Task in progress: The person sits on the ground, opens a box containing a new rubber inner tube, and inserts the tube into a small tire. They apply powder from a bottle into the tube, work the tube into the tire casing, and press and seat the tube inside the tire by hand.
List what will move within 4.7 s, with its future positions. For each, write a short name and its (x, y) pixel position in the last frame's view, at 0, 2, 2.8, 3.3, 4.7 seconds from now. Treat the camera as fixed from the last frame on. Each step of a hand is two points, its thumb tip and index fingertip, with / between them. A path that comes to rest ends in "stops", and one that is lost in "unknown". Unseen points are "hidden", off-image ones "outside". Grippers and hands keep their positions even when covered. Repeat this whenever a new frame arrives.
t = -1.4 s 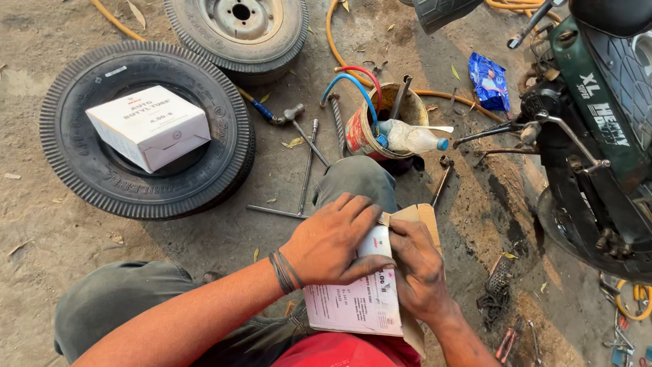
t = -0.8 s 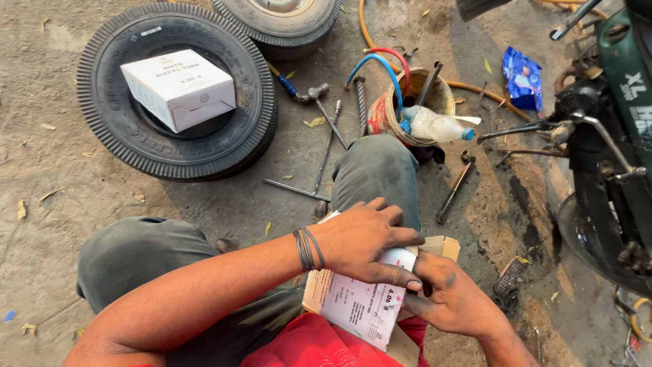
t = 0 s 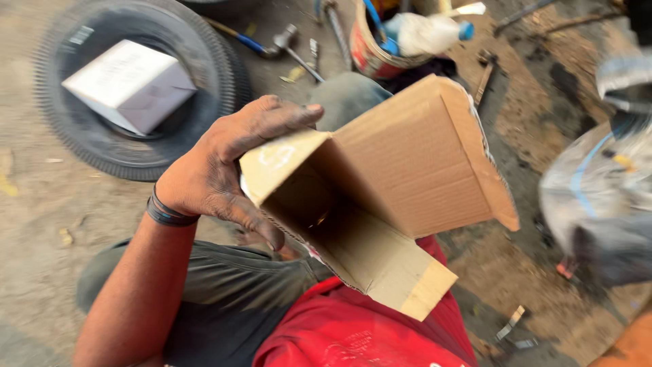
rubber inner tube with blue stripe: (601, 194) outside outside outside outside
small black rimless tire: (138, 87) (138, 87) (124, 80) (159, 98) (196, 141)
left hand: (277, 251)/(316, 113) (54, 194)/(25, 188) (180, 88)/(181, 102) (269, 158)/(267, 151) (248, 146)/(246, 153)
right hand: (598, 208)/(600, 230) outside outside outside outside

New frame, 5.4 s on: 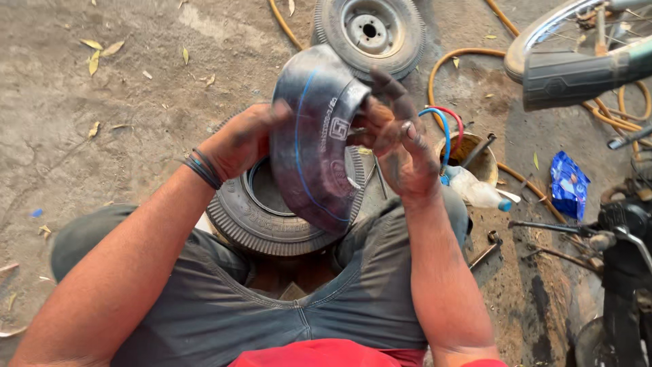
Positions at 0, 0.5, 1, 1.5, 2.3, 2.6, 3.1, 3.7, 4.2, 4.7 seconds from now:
rubber inner tube with blue stripe: (316, 138) (292, 125) (286, 163) (332, 96) (299, 106) (298, 110) (282, 118) (308, 100) (335, 96) (310, 138)
left hand: (283, 109)/(318, 115) (261, 82)/(308, 111) (281, 133)/(281, 141) (306, 165)/(311, 153) (289, 128)/(278, 129) (277, 116)/(266, 124) (274, 114)/(269, 123) (325, 75)/(326, 92) (265, 54)/(262, 82) (279, 112)/(278, 101)
right hand: (416, 127)/(380, 71) (306, 181)/(318, 182) (290, 214)/(309, 200) (353, 138)/(339, 134) (305, 148)/(306, 144) (300, 143)/(301, 138) (300, 116)/(306, 109) (358, 106)/(332, 115) (307, 135)/(323, 118) (279, 188)/(284, 171)

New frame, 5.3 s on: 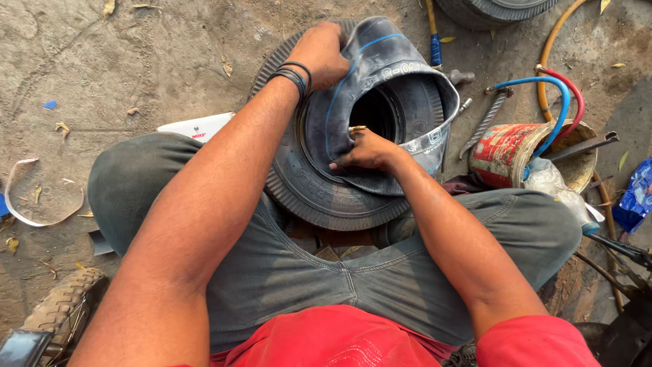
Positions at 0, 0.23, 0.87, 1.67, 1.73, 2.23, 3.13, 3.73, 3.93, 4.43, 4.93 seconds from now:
rubber inner tube with blue stripe: (379, 107) (378, 105) (378, 106) (381, 112) (380, 111) (385, 115) (382, 105) (385, 112) (389, 111) (346, 100) (346, 79)
left hand: (339, 58)/(341, 49) (334, 53)/(332, 44) (340, 48)/(357, 31) (380, 54)/(391, 35) (383, 49)/(389, 30) (382, 67)/(407, 61) outside (378, 38)/(376, 31) (398, 93)/(399, 76) (326, 143)/(333, 117) (310, 173)/(323, 123)
right hand: (333, 170)/(334, 149) (327, 175)/(334, 148) (318, 156)/(324, 144) (307, 129)/(309, 116) (305, 134)/(305, 124) (331, 108)/(328, 109) (303, 135)/(306, 119) (297, 112)/(315, 92) (381, 98)/(353, 95) (400, 121)/(416, 141) (400, 118)/(415, 111)

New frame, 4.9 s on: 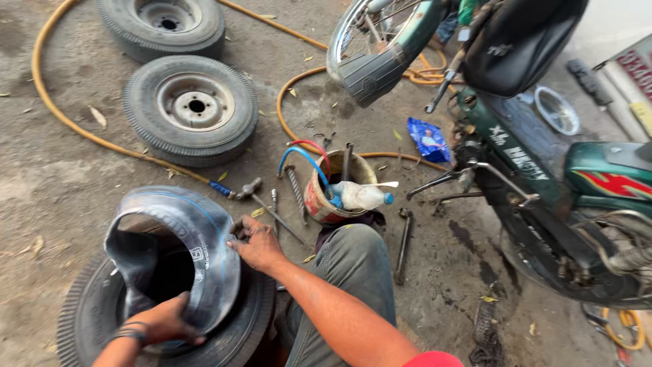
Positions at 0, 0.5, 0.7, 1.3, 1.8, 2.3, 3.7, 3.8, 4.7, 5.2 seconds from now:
rubber inner tube with blue stripe: (175, 257) (179, 256) (186, 249) (174, 246) (192, 242) (168, 241) (159, 244) stops
small pink and white powder bottle: hidden hidden hidden hidden hidden (104, 18) (175, 231) (173, 234) (179, 241) (210, 208)
left hand: (206, 340)/(193, 294) (198, 331)/(191, 296) (197, 330)/(195, 297) (183, 238)/(203, 251) (213, 282)/(192, 283) (166, 212)/(153, 206) (148, 244)/(143, 230) (149, 243)/(142, 230) (172, 253)/(147, 239) (106, 246)/(79, 254)
right hand: (230, 246)/(237, 233) (237, 242)/(238, 228) (235, 241)/(236, 226) (210, 246)/(200, 240) (195, 6)/(197, 12) (87, 15)/(99, 19) (175, 236)/(171, 225) (177, 239)/(171, 227) (174, 244)/(169, 235) (183, 223)/(189, 217)

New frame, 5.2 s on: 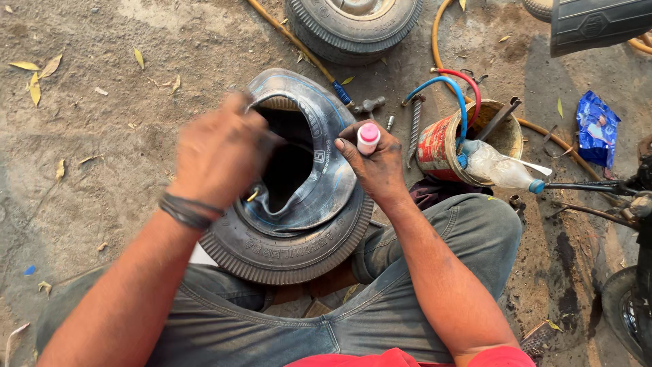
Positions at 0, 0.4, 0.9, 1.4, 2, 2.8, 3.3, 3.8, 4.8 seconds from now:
small pink and white powder bottle: (368, 139) (360, 154) (345, 152) (321, 159) (282, 156) (277, 172) (293, 167) (294, 166) (311, 162)
clear plastic bottle with blue cap: (498, 167) (498, 167) (498, 167) (498, 167) (498, 167) outside (500, 236) (507, 237) (507, 237)
left hand: (276, 141)/(254, 140) (247, 120)/(238, 103) (273, 132)/(266, 114) (326, 175)/(336, 144) (293, 155)/(298, 140) (281, 169)/(292, 156) (303, 157)/(306, 157) (306, 165)/(306, 162) (325, 170)/(320, 163)
right hand: (337, 143)/(344, 139) (331, 155)/(338, 151) (321, 164)/(331, 153) (305, 182)/(307, 161) (475, 122)/(486, 101) outside (519, 236)/(538, 233) (431, 149)/(472, 127) (482, 128)/(490, 119)

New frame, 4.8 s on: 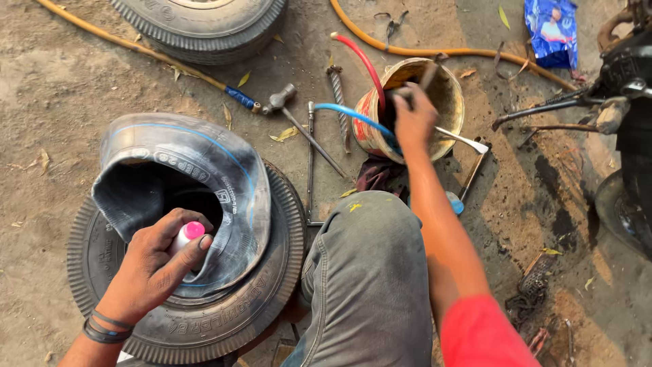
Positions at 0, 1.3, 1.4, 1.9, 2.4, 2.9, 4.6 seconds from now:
small pink and white powder bottle: (188, 239) (353, 332) (349, 330) (338, 314) (339, 317) (363, 345) (286, 182)
screwdriver with red and grey handle: hidden (444, 345) (442, 338) (420, 343) (420, 331) outside hidden
left hand: (207, 241)/(204, 231) (367, 353)/(343, 315) (365, 348)/(339, 310) (355, 330)/(331, 292) (359, 332)/(336, 295) (369, 352)/(350, 320) unknown
right hand: (398, 99)/(404, 85) (436, 362)/(435, 335) (433, 355)/(434, 329) (405, 347)/(407, 339) (407, 341)/(410, 316) outside (256, 209)/(262, 184)

